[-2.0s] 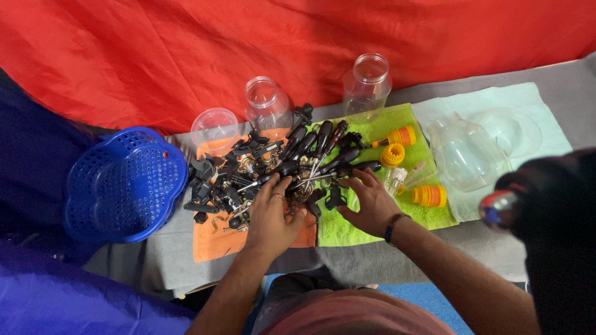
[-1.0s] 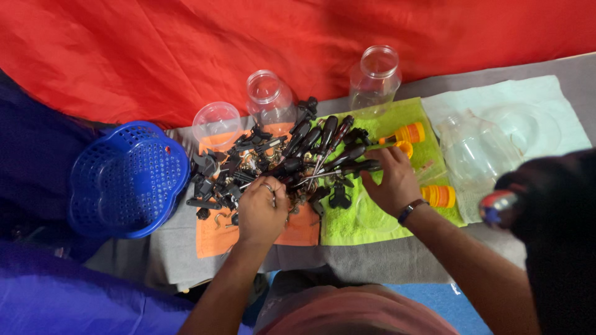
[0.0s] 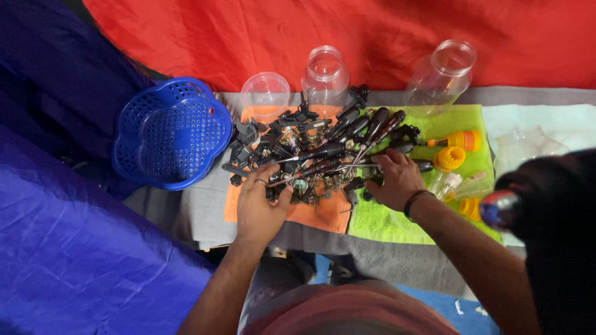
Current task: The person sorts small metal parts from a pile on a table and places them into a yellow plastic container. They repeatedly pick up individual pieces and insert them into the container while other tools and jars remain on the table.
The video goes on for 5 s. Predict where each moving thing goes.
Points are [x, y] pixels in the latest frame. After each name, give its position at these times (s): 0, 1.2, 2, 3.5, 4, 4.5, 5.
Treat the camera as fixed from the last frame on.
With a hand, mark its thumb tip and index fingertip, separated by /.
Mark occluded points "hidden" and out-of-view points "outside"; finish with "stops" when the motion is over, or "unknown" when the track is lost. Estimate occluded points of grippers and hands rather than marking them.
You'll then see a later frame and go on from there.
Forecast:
yellow plastic bit holder: [449, 158] [449, 158] [477, 148] [380, 136] [258, 172] [244, 182] [253, 187]
black-handled screwdriver: [317, 154] [340, 141] [341, 131] [355, 119] stops
dark red-handled screwdriver: [309, 170] [341, 155] [344, 143] [397, 91] stops
left hand: [289, 189]/[276, 166] [337, 167]/[325, 141] [349, 147]/[338, 140] [335, 166]/[323, 126] [262, 181]/[249, 159] [245, 188]/[231, 165] [255, 195]/[242, 170]
right hand: [367, 185]/[374, 155] [428, 217]/[426, 187] [471, 162]/[480, 138] [364, 141]/[384, 117] [273, 179]/[284, 152] [257, 209]/[254, 169] [295, 194]/[301, 161]

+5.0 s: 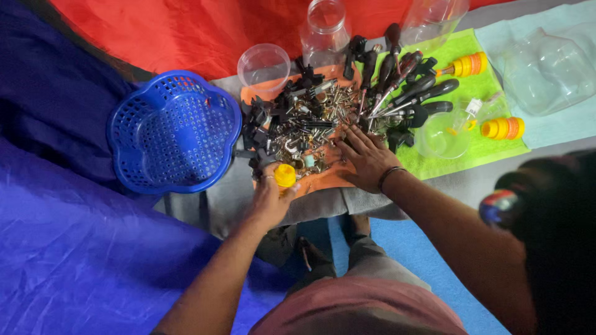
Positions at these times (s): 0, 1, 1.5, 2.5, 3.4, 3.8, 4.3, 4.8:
yellow plastic bit holder: [285, 176] [274, 182] [280, 188] [385, 159] [401, 176] [347, 190] [331, 188] [330, 187]
left hand: [299, 184]/[278, 161] [288, 187]/[267, 171] [294, 194]/[275, 177] [386, 173]/[373, 143] [399, 180]/[377, 154] [349, 192]/[327, 171] [336, 194]/[314, 171] [334, 192]/[314, 169]
right hand: [339, 174]/[338, 137] [308, 188]/[309, 184] [317, 173]/[316, 170] [399, 164]/[397, 154] [402, 168]/[402, 157] [393, 173]/[394, 166] [363, 172]/[361, 168] [371, 156]/[365, 147]

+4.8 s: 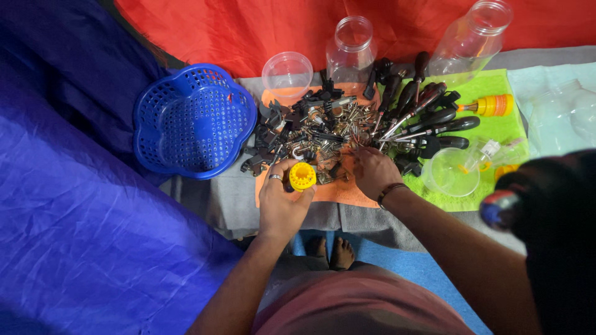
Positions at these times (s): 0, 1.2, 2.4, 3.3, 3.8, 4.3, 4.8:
yellow plastic bit holder: [302, 177] [308, 182] [333, 174] [301, 161] [307, 145] [332, 146] [340, 163]
left hand: [311, 187]/[296, 162] [318, 193]/[302, 166] [344, 187]/[328, 157] [311, 172]/[295, 146] [317, 157]/[301, 131] [337, 163]/[328, 129] [348, 179]/[339, 146]
right hand: [359, 164]/[356, 154] [357, 167]/[356, 165] [361, 167]/[357, 160] [354, 147]/[348, 134] [351, 143]/[356, 134] [351, 140]/[351, 130] [363, 173]/[360, 157]

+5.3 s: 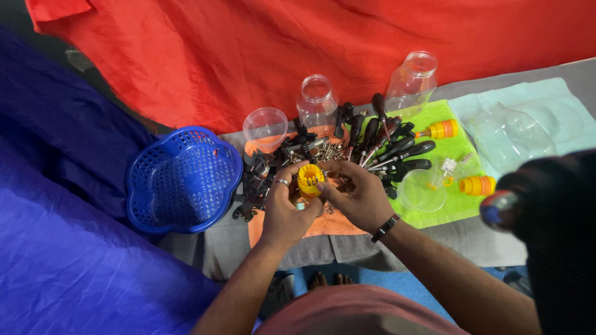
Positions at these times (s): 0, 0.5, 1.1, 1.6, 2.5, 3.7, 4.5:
yellow plastic bit holder: [310, 179] [320, 172] [294, 160] [289, 153] [298, 152] [300, 157] [303, 153]
left hand: [317, 198]/[308, 164] [330, 184]/[317, 157] [304, 166]/[293, 145] [299, 159]/[289, 141] [307, 157]/[297, 139] [307, 162]/[299, 143] [305, 158]/[305, 140]
right hand: [321, 187]/[323, 167] [337, 184]/[333, 164] [339, 186]/[338, 174] [331, 170]/[329, 167] [341, 161]/[342, 164] [328, 173]/[329, 168] [330, 162]/[330, 161]

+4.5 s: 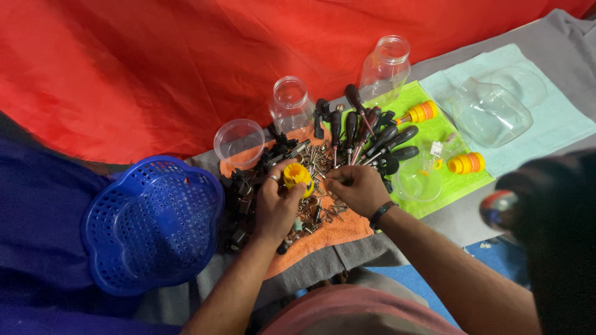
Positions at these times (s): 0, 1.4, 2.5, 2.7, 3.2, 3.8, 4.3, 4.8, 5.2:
yellow plastic bit holder: [298, 179] [318, 187] [296, 171] [294, 170] [293, 166] [310, 160] [289, 156] stops
bunch of small metal screwdriver bits: [323, 177] [331, 175] [307, 169] [323, 174] [321, 174] [331, 174] [353, 171] [341, 170] [335, 171]
left hand: [301, 185]/[297, 163] [320, 192]/[314, 168] [309, 177]/[291, 154] [309, 177]/[288, 155] [302, 171]/[289, 150] [316, 171]/[308, 143] [302, 160]/[285, 143] [303, 155]/[286, 138] [303, 155]/[284, 137]
right hand: [329, 181]/[327, 180] [334, 181]/[333, 180] [308, 171]/[309, 162] [311, 176]/[305, 164] [309, 183]/[306, 151] [319, 179]/[322, 147] [342, 175]/[346, 172] [331, 178]/[333, 165] [331, 178]/[330, 162]

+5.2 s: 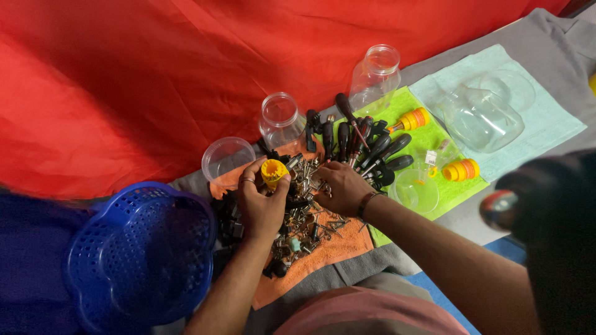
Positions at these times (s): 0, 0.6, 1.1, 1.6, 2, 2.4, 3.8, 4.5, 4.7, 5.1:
yellow plastic bit holder: [274, 174] [265, 180] [263, 180] [263, 180] [263, 182] [264, 182] [260, 192] [273, 174] [277, 174] [277, 178]
bunch of small metal screwdriver bits: [323, 188] [324, 182] hidden hidden hidden hidden [279, 182] [284, 165] [287, 168] [301, 177]
left hand: [287, 176]/[267, 160] [277, 184]/[259, 170] [274, 184]/[257, 169] [273, 184]/[256, 169] [274, 186]/[256, 170] [275, 185]/[257, 171] [270, 196]/[252, 177] [286, 179]/[265, 162] [291, 177]/[272, 161] [288, 181]/[269, 161]
right hand: [319, 195]/[317, 179] [318, 186]/[322, 179] [319, 189]/[308, 177] [321, 187]/[302, 182] [321, 186]/[318, 184] [317, 181]/[323, 185] [283, 187]/[281, 178] [282, 169]/[282, 160] [289, 171]/[289, 164] [292, 183]/[282, 171]

